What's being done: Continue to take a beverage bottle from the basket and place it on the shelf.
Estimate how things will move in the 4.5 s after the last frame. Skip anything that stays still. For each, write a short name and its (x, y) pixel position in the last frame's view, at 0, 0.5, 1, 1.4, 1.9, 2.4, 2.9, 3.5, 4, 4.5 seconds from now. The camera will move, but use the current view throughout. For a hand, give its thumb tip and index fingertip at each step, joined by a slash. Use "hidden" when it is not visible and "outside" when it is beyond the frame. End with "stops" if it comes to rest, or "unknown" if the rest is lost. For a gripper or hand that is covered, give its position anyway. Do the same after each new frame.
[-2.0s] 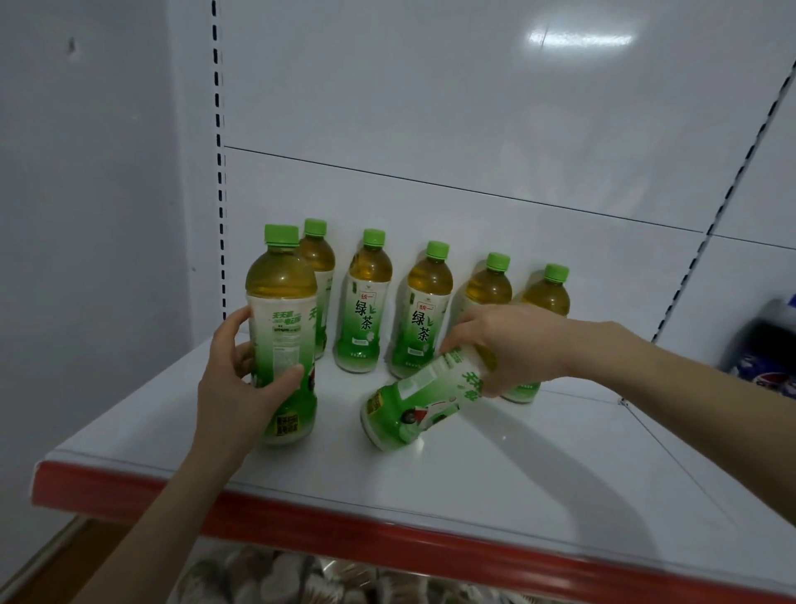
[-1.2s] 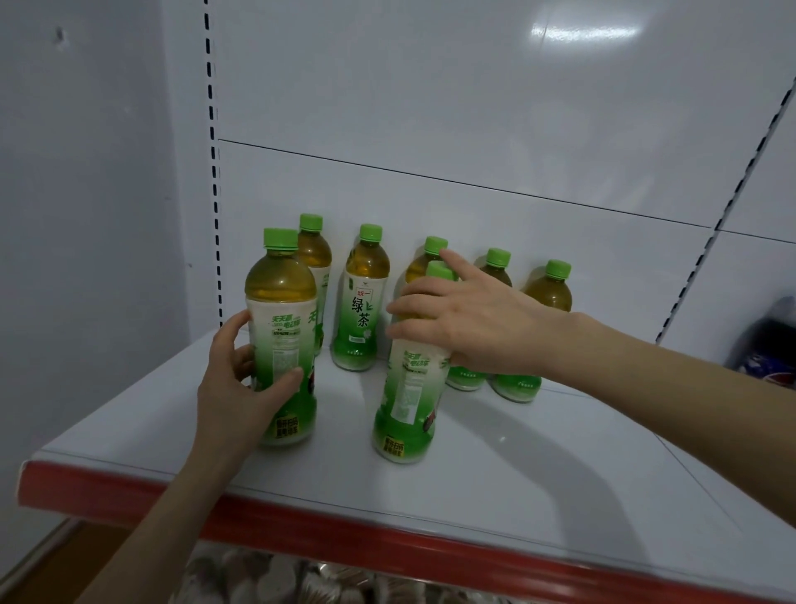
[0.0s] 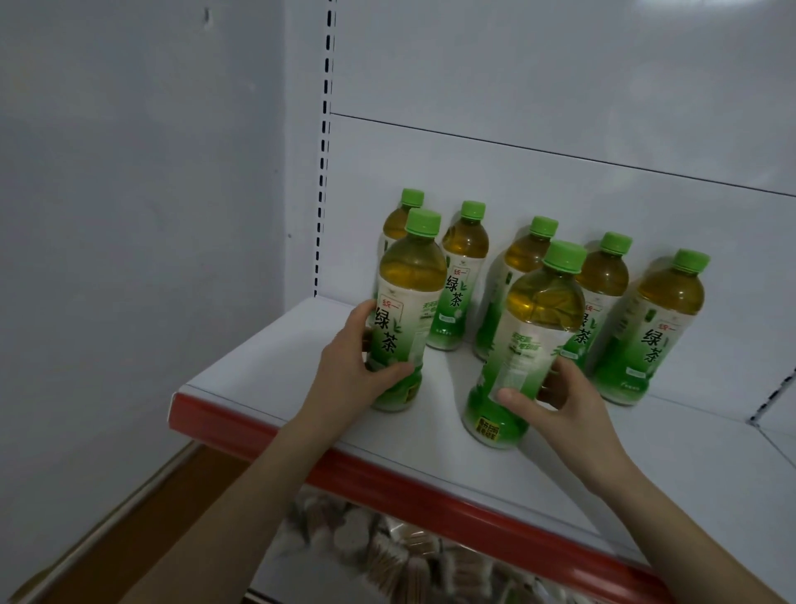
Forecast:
green tea bottle: (405, 311) (387, 294) (373, 282) (373, 279) (375, 277) stops
green tea bottle: (527, 346) (527, 347) (526, 345) (526, 346) (527, 347) (527, 346) (525, 346) (465, 308) (459, 303) (460, 297)
left hand: (415, 362)/(387, 297) (401, 353)/(369, 300) (388, 345)/(360, 302) (383, 338)/(361, 297) (385, 338)/(362, 297) (389, 333)/(368, 293) (384, 349)/(353, 321) (366, 368)/(344, 352) stops
right hand: (495, 393)/(517, 356) (496, 393)/(520, 356) (494, 392)/(520, 355) (495, 393)/(519, 355) (496, 393)/(519, 357) (496, 393)/(517, 356) (493, 391)/(516, 357) (435, 343)/(470, 314) (443, 350)/(466, 315) (446, 349)/(465, 319)

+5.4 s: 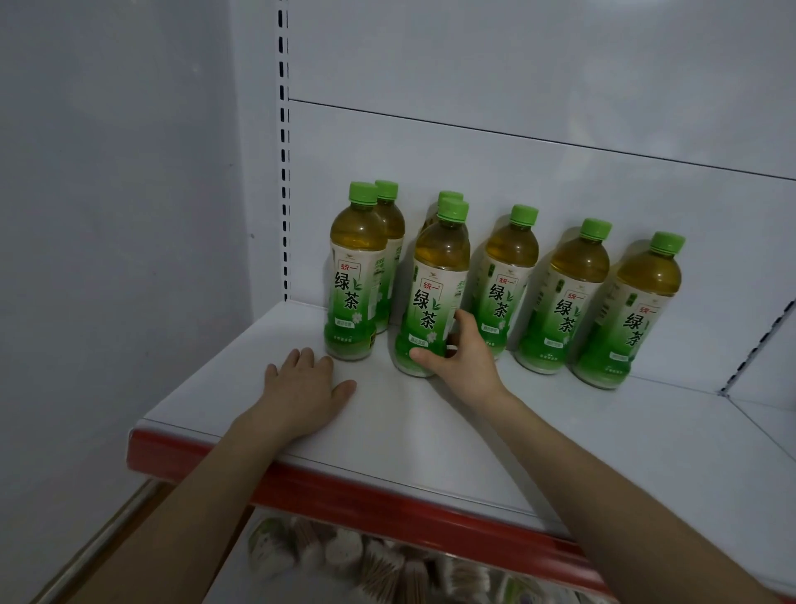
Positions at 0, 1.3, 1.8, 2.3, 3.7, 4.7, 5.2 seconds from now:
green tea bottle: (434, 289) (454, 288) stops
left hand: (350, 378)/(324, 363) (369, 399)/(327, 368) outside unknown
right hand: (410, 351)/(442, 305) (422, 376)/(425, 339) outside outside outside outside outside

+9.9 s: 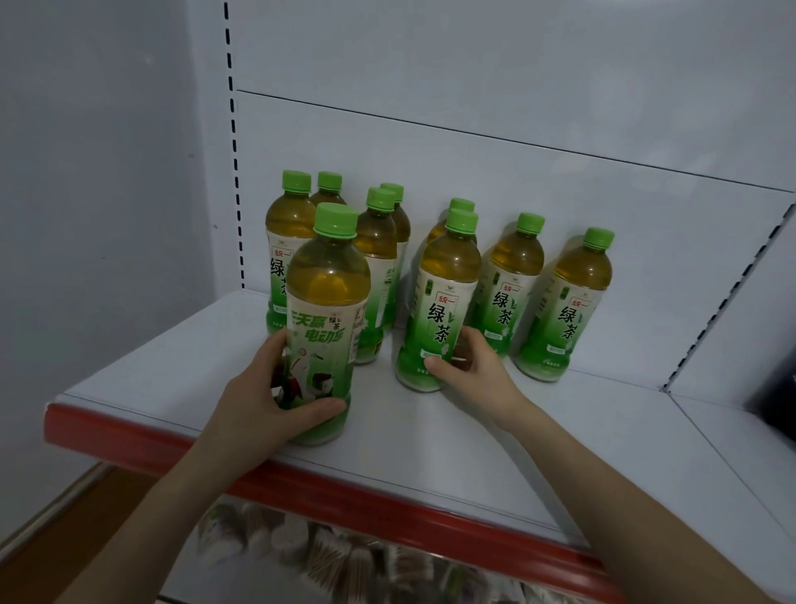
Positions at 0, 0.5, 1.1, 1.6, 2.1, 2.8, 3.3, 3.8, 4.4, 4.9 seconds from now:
green tea bottle: (323, 326) (326, 325) (416, 342) (536, 362) (573, 353) (530, 342) (517, 321) (513, 316) stops
green tea bottle: (439, 303) (437, 300) (484, 297) (484, 297) (484, 297) (484, 297) (484, 297) (484, 297) (484, 297) (456, 296)
left hand: (345, 416)/(313, 327) (350, 423)/(317, 331) (424, 426)/(399, 351) (530, 457)/(519, 385) (570, 427)/(531, 377) (488, 446)/(455, 378) (476, 463)/(438, 412) (473, 461)/(439, 412) (479, 462)/(442, 409) (444, 372)/(409, 346)
right hand: (425, 356)/(440, 324) (423, 353)/(439, 322) (463, 381)/(459, 338) (570, 380)/(533, 341) (590, 357)/(564, 326) (528, 386)/(545, 322) (503, 350)/(536, 301) (491, 378)/(509, 334) stops

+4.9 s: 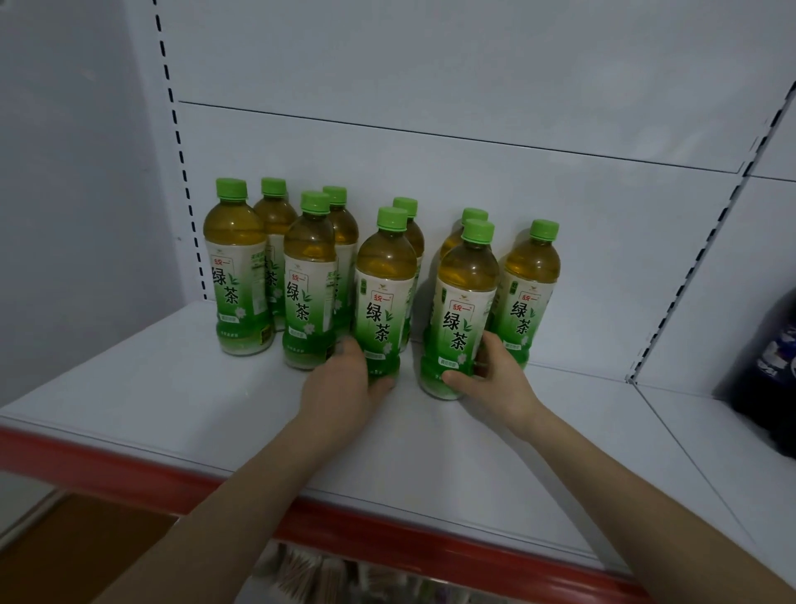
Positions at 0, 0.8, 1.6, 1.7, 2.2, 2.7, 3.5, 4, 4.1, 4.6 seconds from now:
left hand: (392, 374)/(358, 349) (384, 362)/(360, 347) (384, 364)/(361, 345) (384, 365)/(359, 346) (350, 424)/(310, 429) outside outside outside outside outside
right hand: (440, 372)/(457, 328) (440, 370)/(457, 326) (442, 371)/(457, 329) (442, 371)/(459, 329) (394, 375)/(406, 361) outside outside outside outside outside

